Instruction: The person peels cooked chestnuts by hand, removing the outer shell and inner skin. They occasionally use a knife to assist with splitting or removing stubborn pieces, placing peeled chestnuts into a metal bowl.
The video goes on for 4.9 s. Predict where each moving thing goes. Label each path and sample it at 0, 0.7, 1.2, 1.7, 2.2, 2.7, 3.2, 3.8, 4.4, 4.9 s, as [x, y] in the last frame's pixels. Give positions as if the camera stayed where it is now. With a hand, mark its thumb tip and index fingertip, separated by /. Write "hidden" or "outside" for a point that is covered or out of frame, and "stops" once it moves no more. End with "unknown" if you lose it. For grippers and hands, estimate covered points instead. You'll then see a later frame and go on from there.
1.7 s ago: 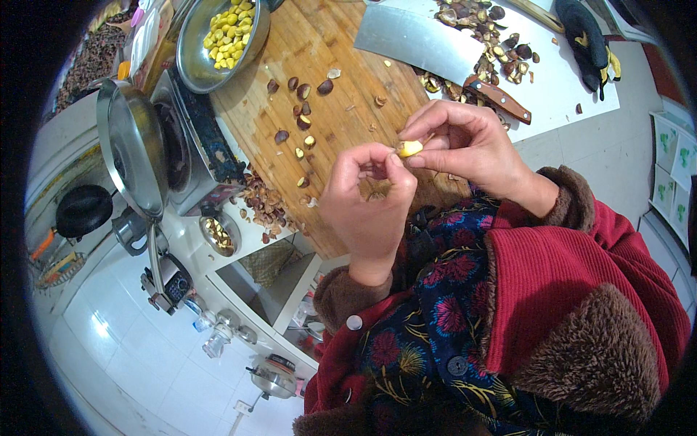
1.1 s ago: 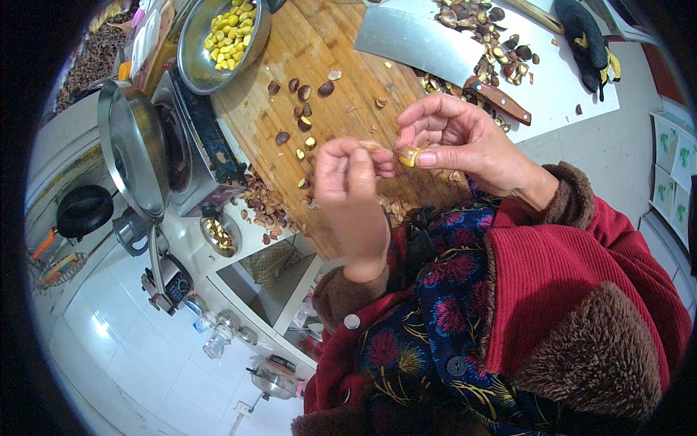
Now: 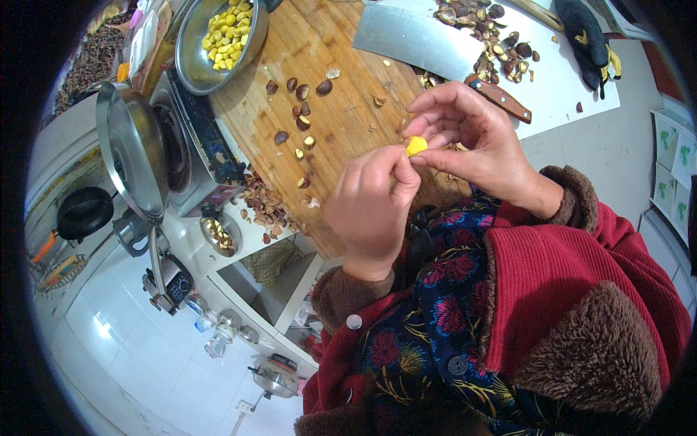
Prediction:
yellow chestnut kernel: [416, 146] [409, 133] [413, 148] [412, 135] [412, 139] [413, 142] [410, 135] [400, 144] [399, 140] [322, 74]
left hand: [398, 157]/[393, 145] [384, 155]/[381, 154] [399, 155]/[397, 145] [380, 151]/[374, 145] [398, 151]/[396, 141] [384, 154]/[380, 149] [401, 152]/[393, 141] [383, 152]/[376, 151] [388, 143]/[381, 140] [325, 156]/[323, 150]
right hand: [420, 156]/[413, 108] [420, 146]/[411, 117] [419, 153]/[417, 138] [419, 144]/[410, 118] [416, 148]/[411, 129] [423, 148]/[408, 123] [419, 140]/[408, 112] [411, 146]/[398, 115] [411, 145]/[395, 116] [323, 81]/[319, 67]

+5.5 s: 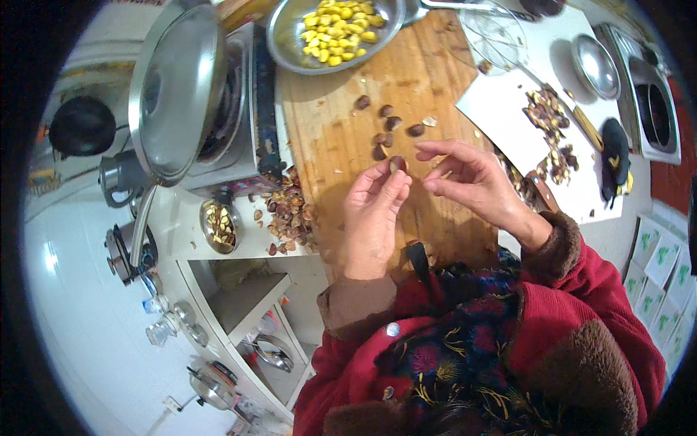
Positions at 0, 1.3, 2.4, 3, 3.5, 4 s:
brown split chestnut: [397, 166] [463, 236] [527, 212] [504, 233] stops
left hand: [396, 176]/[391, 163] [454, 237]/[453, 234] [485, 235]/[485, 224] [494, 235]/[496, 217] [485, 232]/[487, 217] [499, 229]/[493, 220]
right hand: [431, 186]/[420, 149] [476, 253]/[468, 227] [538, 216]/[525, 202] [508, 248]/[507, 231] [506, 249]/[507, 234] [507, 245]/[499, 228]

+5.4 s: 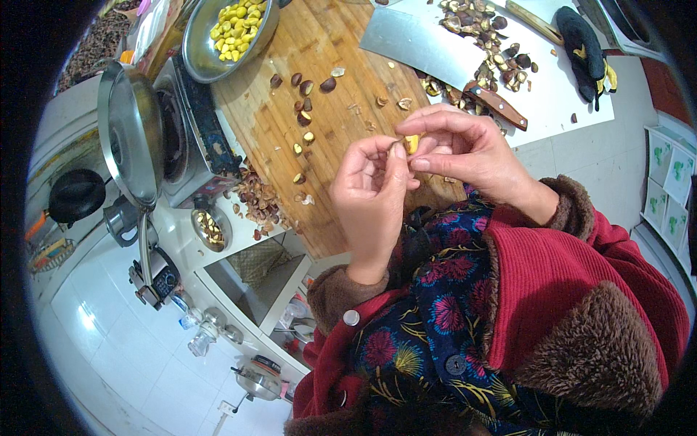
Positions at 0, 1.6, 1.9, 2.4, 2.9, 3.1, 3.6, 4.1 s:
brown split chestnut: [407, 144] [416, 139] [413, 141] [407, 137] [402, 131] [399, 131] [409, 127] [421, 129]
left hand: [398, 145]/[397, 139] [406, 147]/[404, 144] [407, 154]/[401, 152] [416, 140]/[391, 121] [401, 142]/[388, 115] [401, 142]/[389, 114] [389, 149]/[390, 136] [422, 173]/[415, 169]
right hand: [424, 149]/[404, 130] [430, 144]/[412, 125] [428, 143]/[414, 126] [425, 141]/[418, 108] [416, 137]/[409, 110] [416, 134]/[406, 116] [423, 119]/[408, 115] [429, 117]/[416, 117]

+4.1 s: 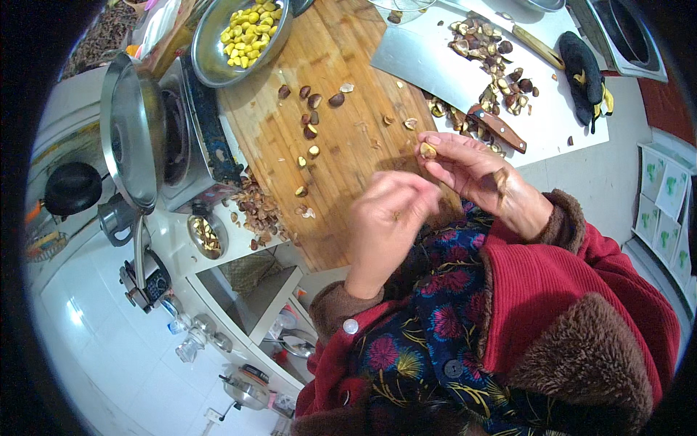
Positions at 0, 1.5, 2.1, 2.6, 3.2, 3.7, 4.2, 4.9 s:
brown split chestnut: [427, 150] [427, 146] [355, 82] hidden hidden hidden hidden hidden
brown split chestnut: [310, 131] [310, 131] [310, 131] [321, 132] [386, 150] [394, 179] [399, 196] [403, 166]
left hand: [428, 193]/[421, 189] [386, 159]/[394, 158] [328, 148]/[323, 144] [329, 136]/[319, 136] [382, 150]/[377, 147] [386, 182]/[388, 178] [392, 194]/[392, 194] [393, 204]/[396, 198]
right hand: [435, 139]/[422, 138] [436, 154]/[427, 144] [358, 80]/[354, 84] [342, 115]/[325, 97] [393, 167]/[377, 134] [400, 192]/[392, 168] [409, 204]/[393, 186] [411, 178]/[397, 152]

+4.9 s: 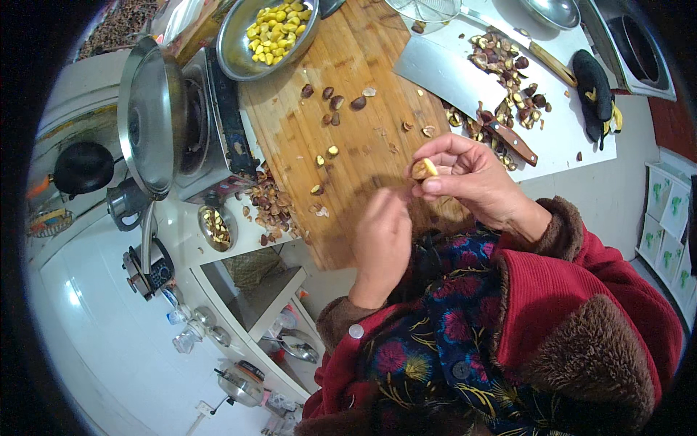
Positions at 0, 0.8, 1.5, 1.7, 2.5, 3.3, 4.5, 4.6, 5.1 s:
brown split chestnut: [424, 169] [417, 192] [418, 196] [416, 196] [413, 187] [404, 184] [408, 182] [407, 182] [399, 184]
left hand: [410, 206]/[413, 200] [412, 197]/[399, 184] [409, 202]/[400, 191] [404, 201]/[399, 191] [402, 193]/[397, 182] [391, 186]/[390, 179] [392, 177]/[395, 174] [392, 176]/[392, 176] [373, 176]/[372, 178]
right hand: [431, 180]/[418, 156] [417, 205]/[409, 184] [417, 210]/[408, 188] [418, 210]/[408, 187] [420, 197]/[415, 179] [419, 193]/[414, 181] [421, 188]/[416, 173] [418, 189]/[413, 172] [409, 185]/[395, 169]

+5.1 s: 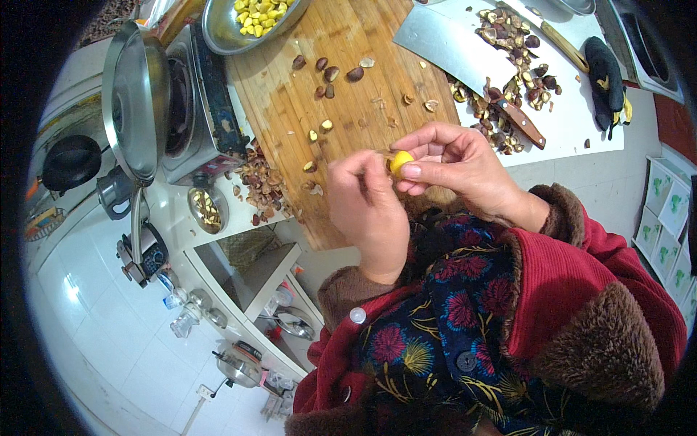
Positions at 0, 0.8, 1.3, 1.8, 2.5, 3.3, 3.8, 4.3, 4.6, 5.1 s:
brown split chestnut: [400, 163] [317, 12] hidden hidden hidden hidden hidden hidden hidden hidden
small split chestnut: [326, 126] [328, 127] [360, 135] [396, 135] [408, 160] [410, 155] [415, 155] [414, 169] [410, 170] [407, 151]
left hand: [370, 155]/[369, 157] [331, 137]/[322, 129] [361, 136]/[351, 124] [390, 141]/[378, 123] [401, 169]/[394, 157] [385, 173]/[385, 165] [408, 179]/[398, 170] [406, 173]/[399, 159] [391, 166]/[391, 164] [382, 163]/[377, 149]
right hand: [411, 166]/[395, 147] [321, 3]/[317, 11] [375, 140]/[357, 114] [407, 155]/[401, 126] [415, 167]/[415, 149] [431, 154]/[410, 145] [431, 168]/[408, 140] [418, 185]/[423, 164] [414, 182]/[413, 166] [423, 161]/[400, 140]

